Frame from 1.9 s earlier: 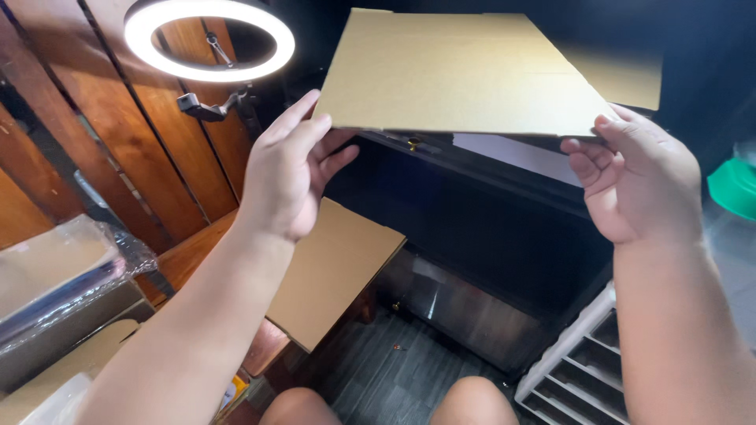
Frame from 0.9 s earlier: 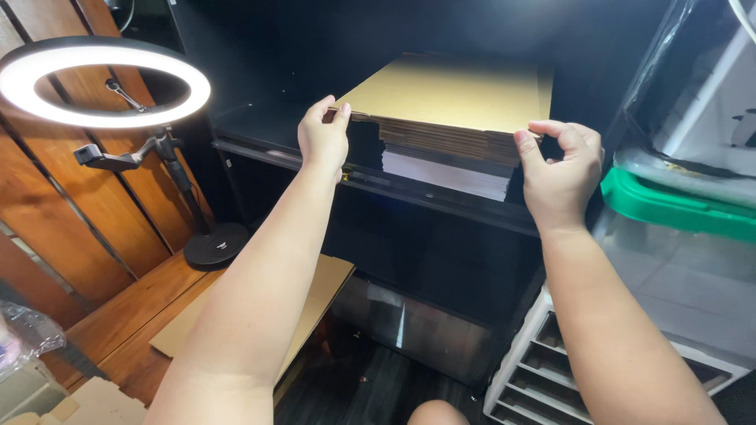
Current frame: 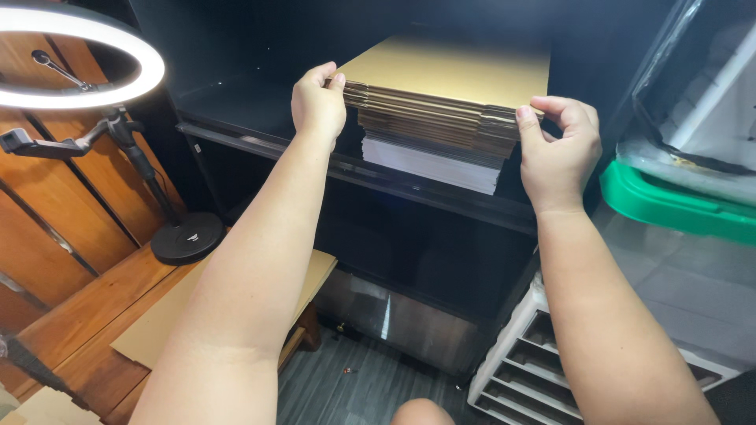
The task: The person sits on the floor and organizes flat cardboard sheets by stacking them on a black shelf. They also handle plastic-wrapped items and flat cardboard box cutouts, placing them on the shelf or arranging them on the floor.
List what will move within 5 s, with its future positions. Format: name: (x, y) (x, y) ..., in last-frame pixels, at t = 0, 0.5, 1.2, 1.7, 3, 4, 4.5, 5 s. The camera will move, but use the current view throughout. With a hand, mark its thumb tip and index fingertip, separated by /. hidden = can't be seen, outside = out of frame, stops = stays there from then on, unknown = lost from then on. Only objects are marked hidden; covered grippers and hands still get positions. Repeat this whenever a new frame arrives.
flat brown cardboard sheet: (455, 71) (422, 85) stops
flat brown cardboard sheet: (301, 286) (301, 286) (301, 286) (301, 286) (301, 286) (301, 286) (301, 286) (163, 333)
left hand: (339, 77)/(334, 66) (309, 159)/(295, 141) (216, 385)/(201, 367) (219, 366)/(214, 362) (215, 362)/(209, 357) (244, 397)/(212, 373) (234, 403)/(226, 383) (237, 394)/(240, 390)
right hand: (525, 109)/(533, 103) (524, 160)/(528, 155) (279, 339)/(279, 321) (234, 384)/(245, 350) (239, 380)/(248, 352) (265, 364)/(296, 331) (262, 362)/(283, 345) (262, 362)/(276, 349)

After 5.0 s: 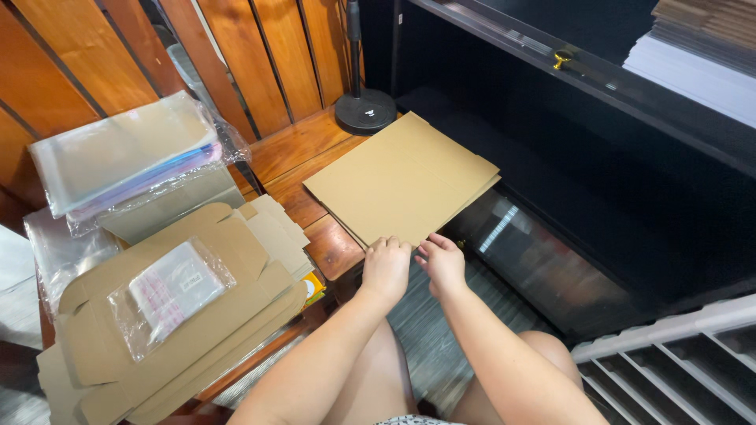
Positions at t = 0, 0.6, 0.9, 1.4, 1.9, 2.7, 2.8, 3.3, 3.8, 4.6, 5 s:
flat brown cardboard sheet: (403, 179) (410, 183) (424, 186) (434, 193) (440, 190) (441, 143) (447, 137) (523, 60) outside outside outside
left hand: (400, 258)/(403, 256) (420, 267)/(399, 253) (369, 219)/(346, 222) (366, 230)/(352, 214) (371, 229)/(357, 213) (317, 211)/(322, 193) (316, 218)/(320, 196) (359, 190)/(344, 138) (540, 37)/(536, 0) outside outside
right hand: (421, 241)/(430, 236) (432, 243)/(438, 240) (477, 243)/(479, 237) (495, 247)/(497, 241) (506, 245)/(509, 234) (598, 163)/(586, 144) (621, 154)/(601, 135) outside outside outside outside

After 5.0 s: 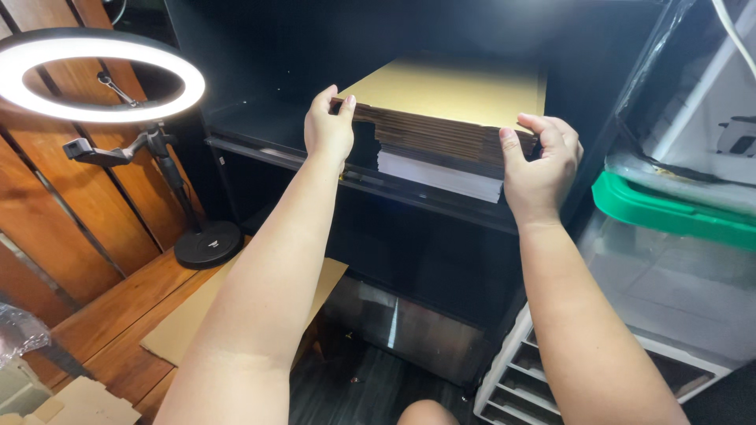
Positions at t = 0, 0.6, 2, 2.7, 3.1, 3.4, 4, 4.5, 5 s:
left hand: (351, 95)/(332, 88) (371, 93)/(355, 86) (252, 359)/(235, 341) (251, 390)/(233, 364) (234, 383)/(234, 371) (236, 386)/(231, 369) (244, 387)/(233, 371) (250, 399)/(246, 372) (251, 372)/(238, 368)
right hand: (503, 129)/(522, 115) (519, 123)/(529, 114) (367, 271)/(367, 268) (242, 424)/(250, 369) (241, 405)/(249, 376) (241, 414)/(247, 375) (241, 420)/(244, 372) (244, 419)/(241, 365) (270, 377)/(289, 363)

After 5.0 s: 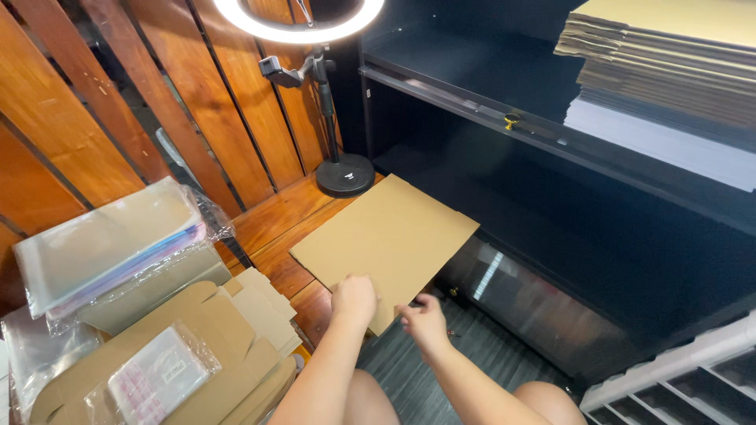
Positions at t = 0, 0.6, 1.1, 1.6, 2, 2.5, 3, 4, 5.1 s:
flat brown cardboard sheet: (385, 243) (386, 243) (394, 259) (412, 247) (407, 238) (397, 240) (399, 210) (669, 31) (732, 6)
left hand: (378, 296)/(367, 290) (376, 306)/(365, 298) (357, 308)/(330, 288) (355, 301)/(329, 288) (353, 302)/(333, 288) (342, 300)/(322, 293) (319, 309)/(307, 296) (515, 101)/(488, 78) (589, 11)/outside
right hand: (397, 306)/(413, 298) (384, 318)/(384, 313) (430, 332)/(433, 320) (467, 313)/(473, 294) (473, 296)/(474, 281) (475, 289)/(474, 276) (510, 241)/(498, 222) outside outside

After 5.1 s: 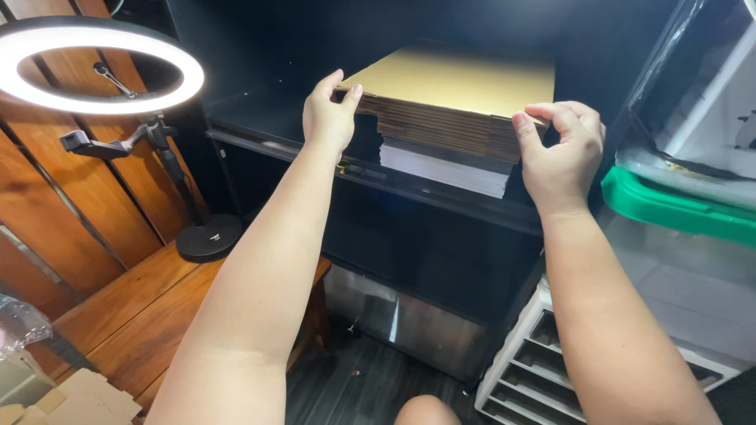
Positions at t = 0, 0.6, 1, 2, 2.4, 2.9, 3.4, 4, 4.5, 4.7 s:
left hand: (356, 86)/(342, 72) (370, 82)/(356, 71) (369, 82)/(349, 71) outside/(272, 414) outside outside outside outside outside outside
right hand: (519, 115)/(529, 111) (523, 107)/(534, 103) (525, 109)/(541, 101) (335, 301)/(331, 299) (250, 400)/(241, 369) (256, 416)/(239, 376) (256, 413)/(241, 376) (101, 339)/(102, 331) outside/(3, 318) outside

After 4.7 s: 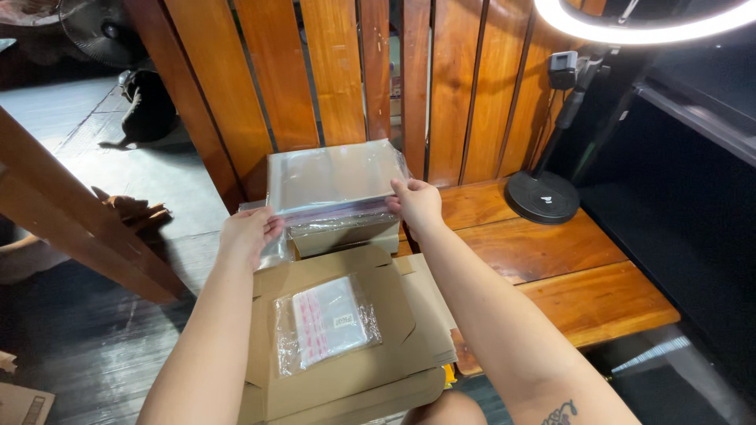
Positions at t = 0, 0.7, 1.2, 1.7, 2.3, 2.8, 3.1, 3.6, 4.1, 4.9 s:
pack of clear plastic bags: (334, 179) (368, 200) (531, 263) outside hidden hidden hidden hidden hidden hidden
left hand: (270, 206)/(269, 213) (304, 221)/(294, 222) (428, 268)/(419, 263) outside/(752, 220) outside outside outside outside outside (714, 373)/(722, 338)
right hand: (396, 179)/(404, 185) (438, 217)/(436, 209) (625, 304)/(629, 297) outside unknown

